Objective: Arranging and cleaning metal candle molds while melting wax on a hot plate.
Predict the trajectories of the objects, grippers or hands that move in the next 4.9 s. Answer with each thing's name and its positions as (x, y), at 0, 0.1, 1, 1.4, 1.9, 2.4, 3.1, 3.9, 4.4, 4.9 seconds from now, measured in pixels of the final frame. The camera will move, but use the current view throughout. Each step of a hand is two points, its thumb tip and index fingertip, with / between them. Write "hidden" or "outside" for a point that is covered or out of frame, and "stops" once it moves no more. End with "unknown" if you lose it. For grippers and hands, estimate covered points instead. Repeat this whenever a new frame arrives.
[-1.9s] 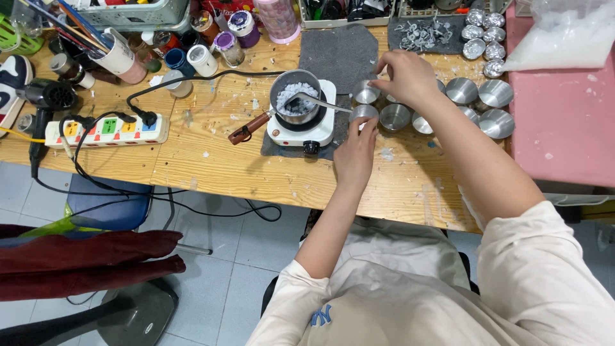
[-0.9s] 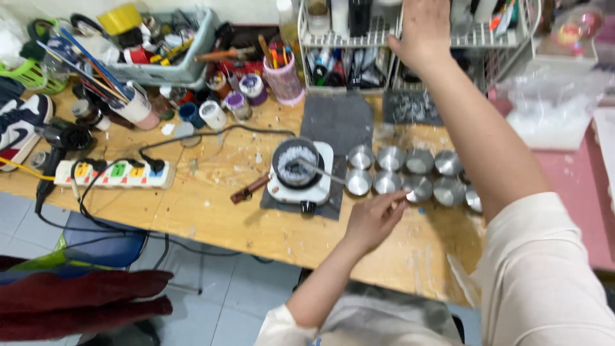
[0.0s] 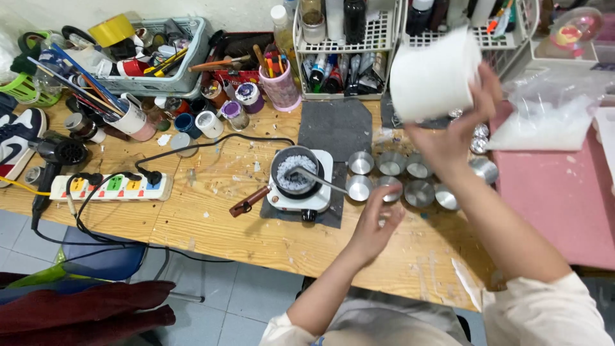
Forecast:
white toilet paper roll: (435, 75) (435, 133) (438, 244) (461, 275) (447, 288) (457, 274) (480, 268) (495, 271) (477, 153) (426, 54)
left hand: (406, 211)/(400, 188) (406, 202)/(392, 171) (386, 197)/(394, 195) (366, 202)/(380, 196) (425, 272)/(412, 259) (391, 244)/(393, 247) (423, 255)/(423, 248) (419, 248)/(421, 247) (410, 233)/(416, 231) (408, 236)/(413, 234)
right hand: (405, 114)/(473, 89) (405, 160)/(479, 140) (425, 286)/(483, 231) (465, 306)/(558, 260) (443, 310)/(481, 248) (457, 307)/(491, 245) (481, 307)/(527, 239) (510, 305)/(510, 242) (465, 181)/(484, 142) unknown

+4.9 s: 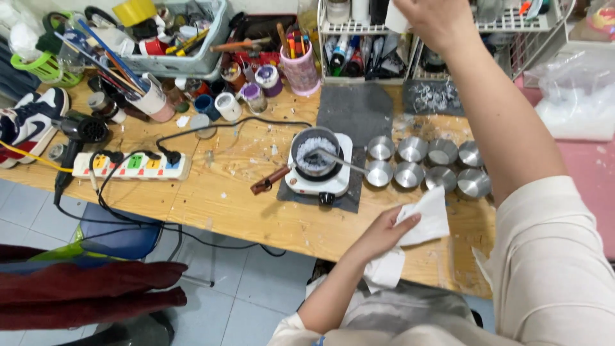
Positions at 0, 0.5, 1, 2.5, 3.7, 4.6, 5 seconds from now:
white toilet paper roll: (449, 29) outside outside hidden hidden hidden hidden
white tissue sheet: (415, 226) (412, 225) (418, 211) (450, 261) (440, 240) (442, 223) (437, 222)
metal cup mold: (379, 174) (379, 174) (379, 174) (379, 174) (381, 181) (423, 221) (415, 217)
left hand: (418, 220)/(423, 219) (417, 221)/(416, 225) (416, 214)/(421, 204) (433, 260)/(431, 227) (389, 200)/(382, 190) (424, 236)/(424, 211) (418, 236)/(424, 207)

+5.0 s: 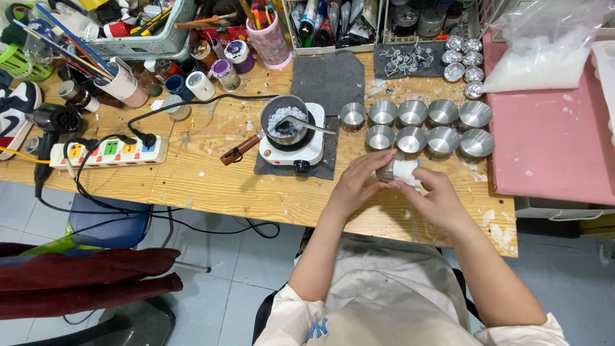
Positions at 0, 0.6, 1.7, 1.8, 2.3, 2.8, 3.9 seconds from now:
white tissue sheet: (406, 172) (419, 163) (391, 195) (400, 186) (421, 178) (438, 153) (438, 156)
metal cup mold: (386, 171) (398, 159) (386, 178) (388, 174) (396, 178) (349, 148) hidden
left hand: (389, 187)/(391, 158) (395, 185)/(394, 157) (380, 175)/(393, 164) (383, 180)/(392, 161) (391, 194)/(400, 164) (361, 162)/(345, 152) (378, 122)/(361, 121)
right hand: (401, 184)/(398, 173) (403, 174)/(401, 166) (390, 206)/(388, 195) (394, 199)/(391, 191) (431, 154)/(416, 155) (473, 141)/(456, 135) (474, 141)/(456, 136)

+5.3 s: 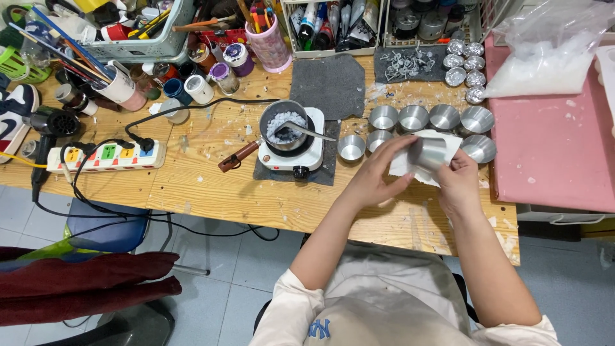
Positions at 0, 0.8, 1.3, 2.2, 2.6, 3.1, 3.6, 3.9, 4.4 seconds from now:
white tissue sheet: (432, 160) (400, 153) (392, 150) (413, 150) (418, 147) (451, 129) (392, 94) (355, 104) (356, 93)
metal cup mold: (428, 154) (384, 149) (373, 147) (394, 147) (401, 139) (392, 134) (381, 113) (355, 122) (347, 123)
left hand: (415, 176)/(413, 137) (383, 162)/(390, 134) (380, 153)/(379, 134) (401, 148)/(396, 140) (401, 147)/(403, 131) (400, 159)/(391, 116) (391, 162)/(367, 135) (386, 167)/(382, 154) (381, 159)/(379, 151)
right hand: (430, 158)/(431, 145) (386, 181)/(387, 160) (395, 162)/(389, 163) (410, 162)/(407, 161) (418, 147)/(409, 149) (465, 118)/(464, 112) (389, 103)/(395, 93) (354, 113)/(354, 103) (351, 105)/(355, 94)

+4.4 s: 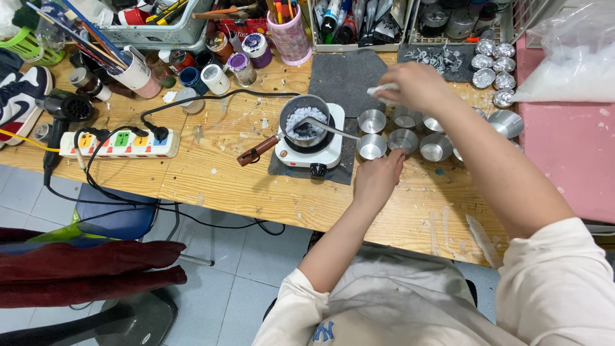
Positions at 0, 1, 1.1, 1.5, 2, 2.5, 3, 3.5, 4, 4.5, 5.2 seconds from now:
white tissue sheet: (382, 90) (445, 140) (440, 146) (430, 163) (445, 146) (443, 152) (447, 152) (464, 137) (473, 129) (471, 123) (476, 124)
metal cup mold: (403, 142) (432, 128) (427, 134) (424, 145) (432, 130) (432, 137) (434, 144) (431, 140) (407, 150) (401, 146) (409, 145)
metal cup mold: (406, 117) (406, 117) (406, 117) (406, 117) (406, 117) (406, 117) (406, 117) (406, 117) (406, 117) (406, 117) (422, 101)
left hand: (404, 160)/(402, 152) (428, 141)/(426, 112) (423, 139)/(428, 122) (414, 142)/(419, 128) (414, 138)/(429, 118) (415, 153)/(432, 128) (426, 159)/(439, 136) (427, 163)/(432, 130) (408, 170)/(394, 158) (399, 165)/(391, 147) (411, 120)/(408, 115)
right hand: (377, 102)/(381, 91) (435, 156)/(438, 138) (432, 161)/(433, 147) (435, 159)/(427, 157) (436, 155)/(438, 146) (443, 151)/(436, 139) (450, 146)/(442, 137) (489, 121)/(477, 117) (497, 113)/(487, 107) (496, 111)/(489, 104) (494, 109)/(493, 104)

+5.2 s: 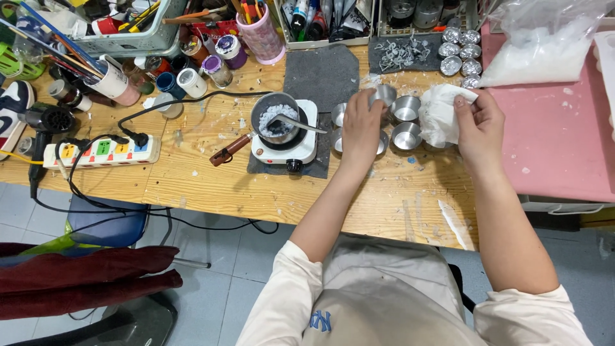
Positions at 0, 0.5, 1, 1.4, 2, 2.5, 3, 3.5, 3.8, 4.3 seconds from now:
white tissue sheet: (443, 113) (450, 110) (419, 122) (415, 129) (426, 126) (409, 134) (424, 122) (408, 132) (410, 130) (414, 132)
metal cup mold: (383, 96) (394, 109) (404, 131) (398, 130) (408, 140) (396, 122) (406, 118) (397, 118) stops
left hand: (382, 114)/(378, 109) (405, 128)/(384, 105) (410, 148)/(409, 114) (408, 150)/(410, 109) (414, 157)/(421, 120) (395, 125)/(398, 110) (402, 136)/(410, 109) (388, 130)/(395, 114) stops
right hand: (458, 98)/(458, 93) (473, 101)/(470, 94) (417, 140)/(411, 135) (420, 138)/(412, 131) (425, 130)/(418, 125) (401, 146)/(400, 134) (412, 134)/(411, 123) (396, 141)/(394, 133) (409, 136)/(402, 130) (403, 138)/(397, 131)

